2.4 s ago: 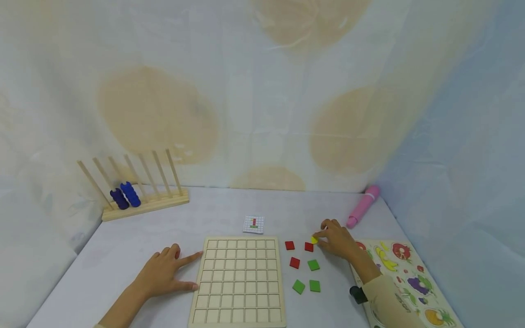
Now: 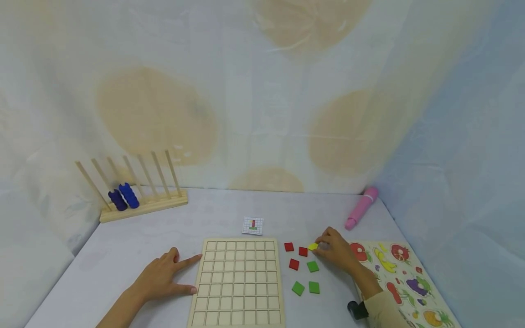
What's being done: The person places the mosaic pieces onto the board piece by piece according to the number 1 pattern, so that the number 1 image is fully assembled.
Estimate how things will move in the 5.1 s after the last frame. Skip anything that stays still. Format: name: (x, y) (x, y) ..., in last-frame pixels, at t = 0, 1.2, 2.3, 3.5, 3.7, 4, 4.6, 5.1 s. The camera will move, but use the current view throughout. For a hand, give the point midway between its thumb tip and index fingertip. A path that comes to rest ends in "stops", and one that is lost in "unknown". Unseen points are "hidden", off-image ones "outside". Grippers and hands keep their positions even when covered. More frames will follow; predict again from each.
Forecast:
yellow square tile: (313, 246) (258, 246) (230, 255) stops
right hand: (315, 248) (260, 248) (233, 255) (283, 244) (292, 245) (301, 247) (304, 252) (304, 253)

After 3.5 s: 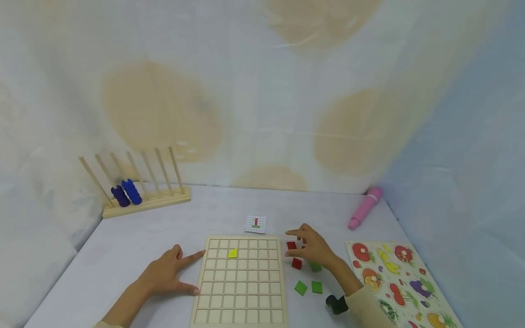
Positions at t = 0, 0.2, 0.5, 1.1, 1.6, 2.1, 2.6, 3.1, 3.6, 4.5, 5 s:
red square tile: (306, 250) (306, 250) (306, 250) (306, 250) (306, 251) (298, 247) (276, 248) (257, 250) (246, 252) (242, 253) (242, 254)
right hand: (286, 244) (295, 245) (304, 247) (306, 252) (307, 252) (298, 249) (277, 250) (257, 252) (248, 254) (245, 254) (269, 246)

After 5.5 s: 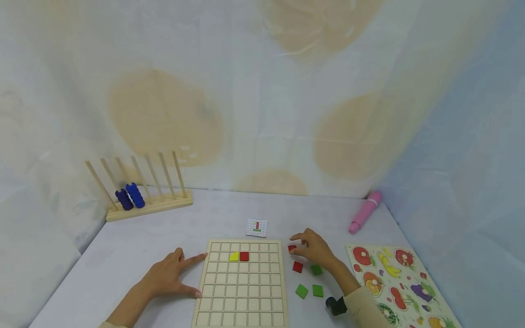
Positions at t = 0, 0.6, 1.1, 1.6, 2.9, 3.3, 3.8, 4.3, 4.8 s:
red square tile: (292, 248) (292, 249) (292, 248) (276, 251) (243, 266) stops
right hand: (291, 246) (295, 251) (293, 250) (277, 252) (245, 267) (245, 268) (263, 266) (281, 263) (292, 267)

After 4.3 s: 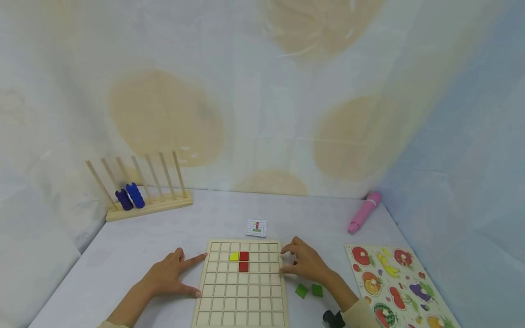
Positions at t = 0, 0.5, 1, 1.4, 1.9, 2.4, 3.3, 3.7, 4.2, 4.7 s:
red square tile: (297, 267) (297, 267) (298, 266) (294, 265) (275, 264) (258, 271) (242, 277) stops
right hand: (281, 262) (292, 267) (298, 268) (294, 267) (275, 267) (257, 273) (244, 279) (247, 277) (273, 268) (301, 266)

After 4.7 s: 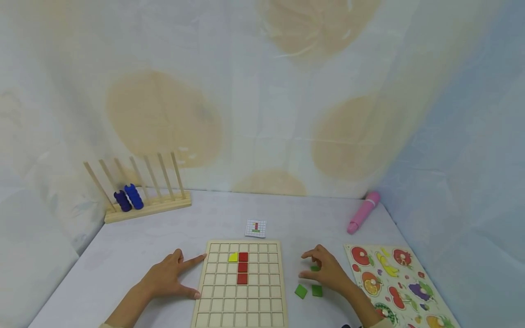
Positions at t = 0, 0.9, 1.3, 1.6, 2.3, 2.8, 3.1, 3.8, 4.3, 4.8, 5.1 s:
green square tile: (315, 269) (319, 271) (311, 274) (296, 275) (257, 280) (239, 287) (234, 289) stops
right hand: (300, 267) (317, 272) (308, 275) (294, 276) (257, 282) (238, 289) (234, 291) (231, 292) (230, 291) (255, 280) (271, 275)

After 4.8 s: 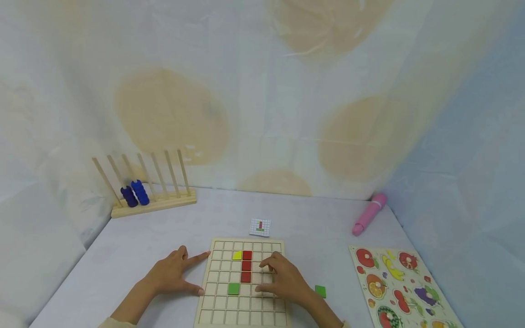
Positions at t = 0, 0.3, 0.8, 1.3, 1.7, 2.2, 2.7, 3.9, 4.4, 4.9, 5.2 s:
green square tile: (321, 292) (321, 292) (321, 292) (321, 292) (320, 291) (322, 291) (317, 289) (285, 277) (270, 275) (256, 279) (248, 285)
right hand: (258, 279) (274, 275) (298, 276) (312, 286) (319, 292) (320, 292) (316, 289) (284, 279) (270, 278) (255, 282) (248, 288)

